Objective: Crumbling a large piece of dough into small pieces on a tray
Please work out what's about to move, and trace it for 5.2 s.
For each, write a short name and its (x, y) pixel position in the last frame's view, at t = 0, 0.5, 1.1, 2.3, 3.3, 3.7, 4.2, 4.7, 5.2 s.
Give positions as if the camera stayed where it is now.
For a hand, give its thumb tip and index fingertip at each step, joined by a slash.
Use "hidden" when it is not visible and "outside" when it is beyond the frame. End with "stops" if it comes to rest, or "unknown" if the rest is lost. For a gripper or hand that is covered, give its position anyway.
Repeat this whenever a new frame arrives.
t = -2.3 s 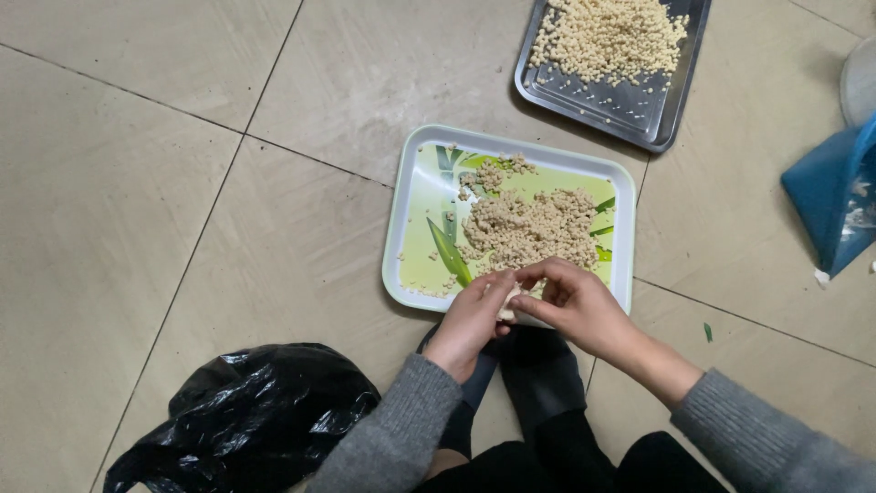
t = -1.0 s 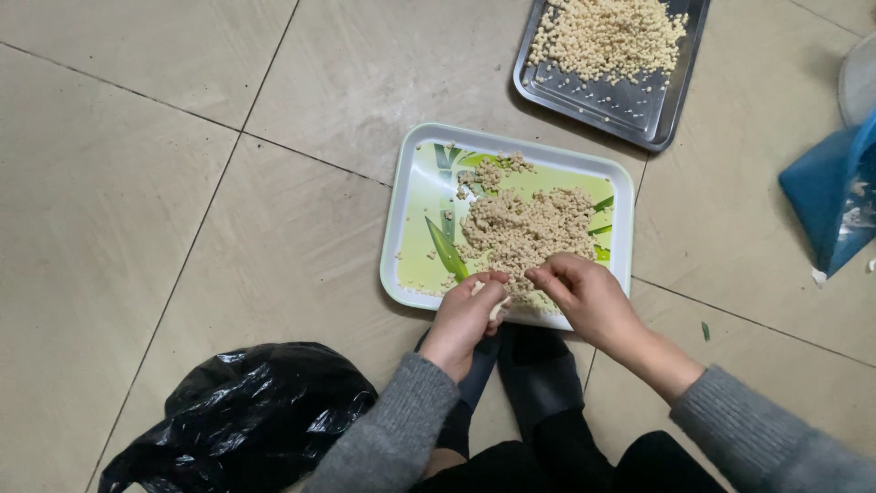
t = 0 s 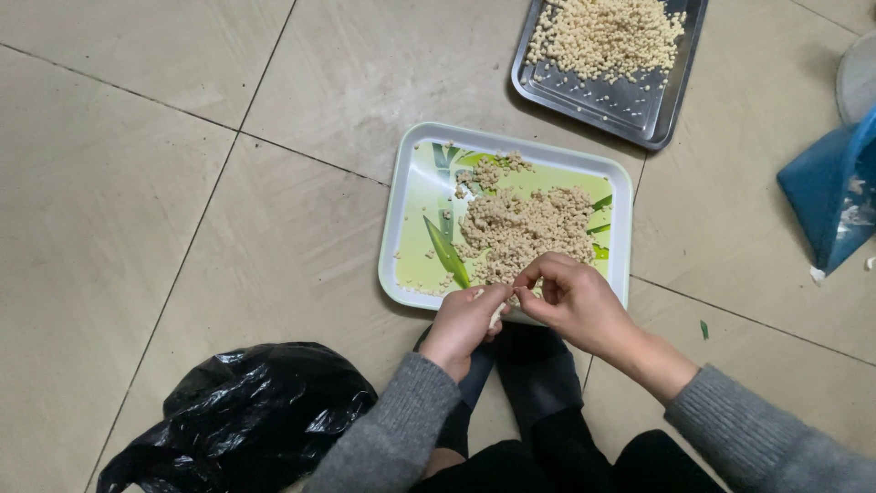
piece of pale dough: (497, 312) (484, 295) (492, 306) (490, 299) (482, 292) (485, 292) stops
left hand: (513, 287)/(512, 303) (497, 265)/(485, 269) (513, 285)/(511, 293) (503, 290)/(489, 266) (506, 303)/(508, 275) (509, 294)/(503, 273) (517, 298)/(508, 278) (513, 296)/(502, 276) (511, 296)/(496, 276)
right hand: (516, 295)/(520, 290) (524, 285)/(523, 279) (523, 290)/(519, 283) (531, 275)/(529, 264) (528, 284)/(530, 286) (519, 295)/(512, 288) (521, 299)/(526, 299) (525, 285)/(520, 266) (520, 297)/(522, 296)

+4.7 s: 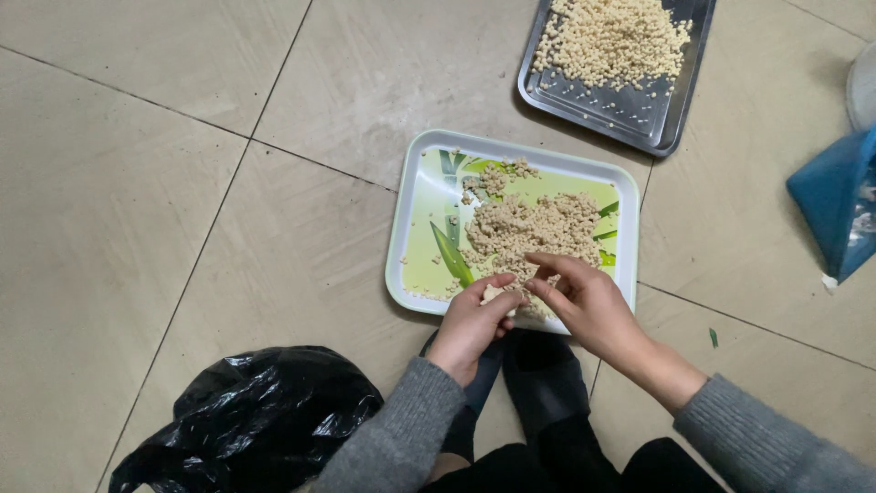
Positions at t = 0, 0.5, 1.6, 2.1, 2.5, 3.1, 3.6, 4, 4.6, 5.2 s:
right hand: (534, 287)/(528, 268) (528, 300)/(531, 299) (525, 302)/(514, 293) (543, 285)/(547, 294) (534, 287)/(525, 271) (528, 306)/(536, 305) (536, 284)/(530, 266) (526, 303)/(519, 298) (533, 295)/(541, 306) (523, 302)/(511, 288)

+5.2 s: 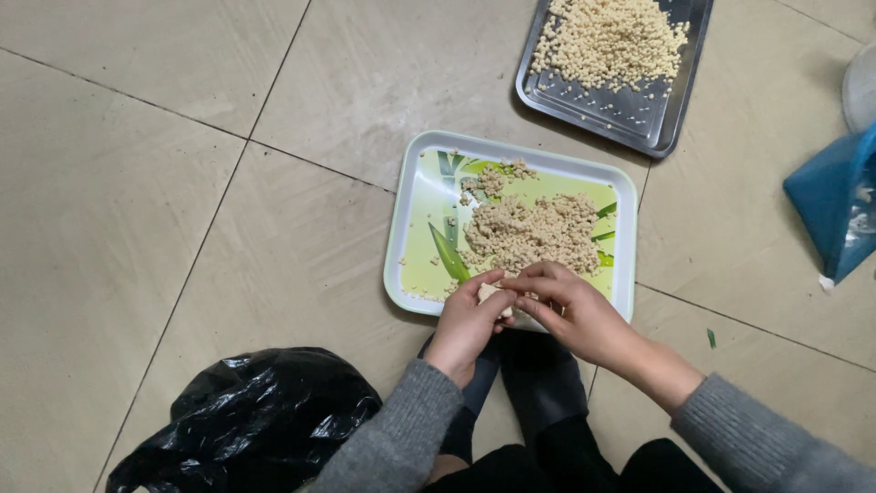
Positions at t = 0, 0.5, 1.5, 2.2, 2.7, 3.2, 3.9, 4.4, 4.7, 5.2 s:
left hand: (511, 296)/(499, 273) (507, 297)/(491, 271) (517, 288)/(515, 292) (509, 280)/(513, 302) (510, 285)/(499, 268) (506, 296)/(495, 273) (513, 302)/(515, 277) (522, 292)/(522, 299) (518, 291)/(516, 293) (511, 290)/(514, 291)
right hand: (520, 301)/(508, 287) (521, 301)/(516, 295) (523, 294)/(514, 282) (537, 277)/(542, 293) (524, 298)/(521, 276) (518, 308)/(512, 297) (517, 309)/(530, 311) (532, 290)/(519, 275) (528, 296)/(512, 279) (519, 304)/(511, 292)

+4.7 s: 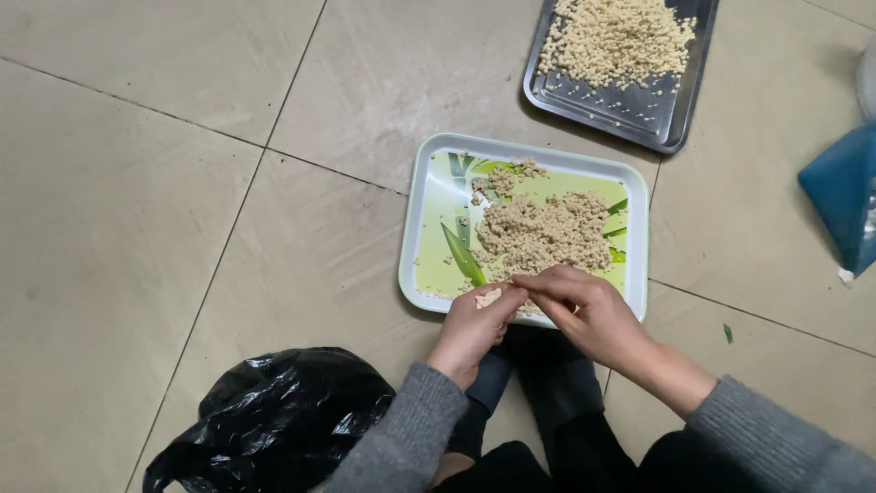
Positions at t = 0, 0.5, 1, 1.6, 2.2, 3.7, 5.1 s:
piece of pale dough: (489, 297) (488, 297) (497, 303) (490, 295) (504, 296) (508, 305) (516, 312)
left hand: (523, 292)/(521, 294) (516, 292)/(520, 292) (525, 299)/(529, 310) (524, 286)/(512, 276) (518, 307)/(509, 275) (529, 302)/(514, 290) (524, 294)/(531, 297)
right hand: (533, 297)/(517, 280) (524, 305)/(516, 293) (534, 304)/(531, 303) (552, 282)/(554, 275) (532, 310)/(525, 300) (537, 303)/(532, 296) (562, 274)/(568, 294)

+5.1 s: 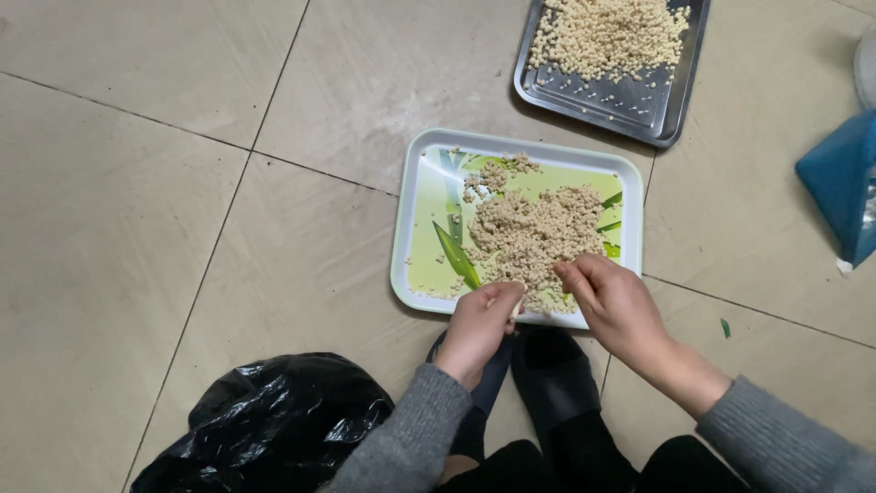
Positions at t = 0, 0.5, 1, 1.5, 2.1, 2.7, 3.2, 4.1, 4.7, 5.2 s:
piece of pale dough: (513, 310) (512, 311) (517, 313) (497, 299) (508, 298) (498, 295) (513, 311) (488, 300) (492, 304) (503, 314)
left hand: (521, 292)/(528, 294) (531, 302)/(527, 299) (527, 297)/(528, 296) (515, 300)/(510, 277) (513, 285)/(511, 278) (520, 294)/(513, 277) (524, 286)/(524, 289) (502, 269)/(510, 287) (522, 283)/(518, 292) (504, 271)/(514, 305)
right hand: (559, 270)/(565, 291) (541, 302)/(533, 295) (549, 281)/(548, 282) (536, 304)/(528, 277) (562, 273)/(573, 262) (533, 295)/(531, 292) (544, 289)/(537, 283) (530, 290)/(524, 283) (530, 296)/(522, 281) (551, 278)/(550, 297)

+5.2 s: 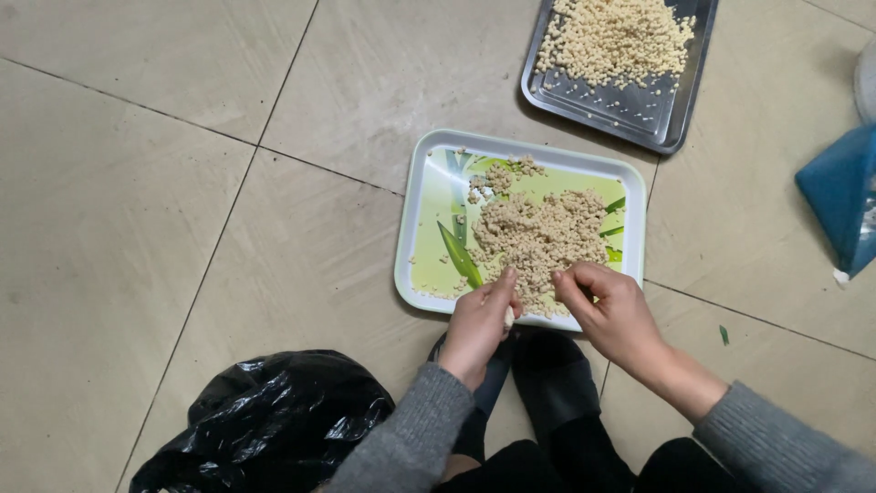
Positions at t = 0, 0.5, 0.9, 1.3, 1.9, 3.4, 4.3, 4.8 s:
piece of pale dough: (508, 315) (499, 305) (512, 319) (474, 344) (479, 257) (502, 246) (499, 253) (509, 272)
left hand: (510, 272)/(519, 306) (534, 291)/(532, 294) (521, 291)/(525, 301) (478, 301)/(485, 333) (497, 276)/(483, 281) (526, 260)/(513, 247) (524, 265)/(515, 259) (527, 283)/(517, 271)
right hand: (557, 280)/(556, 298) (543, 293)/(528, 277) (534, 305)/(530, 299) (540, 302)/(547, 305) (534, 303)/(525, 293) (528, 279)/(530, 259) (557, 283)/(557, 271) (530, 292)/(532, 276)

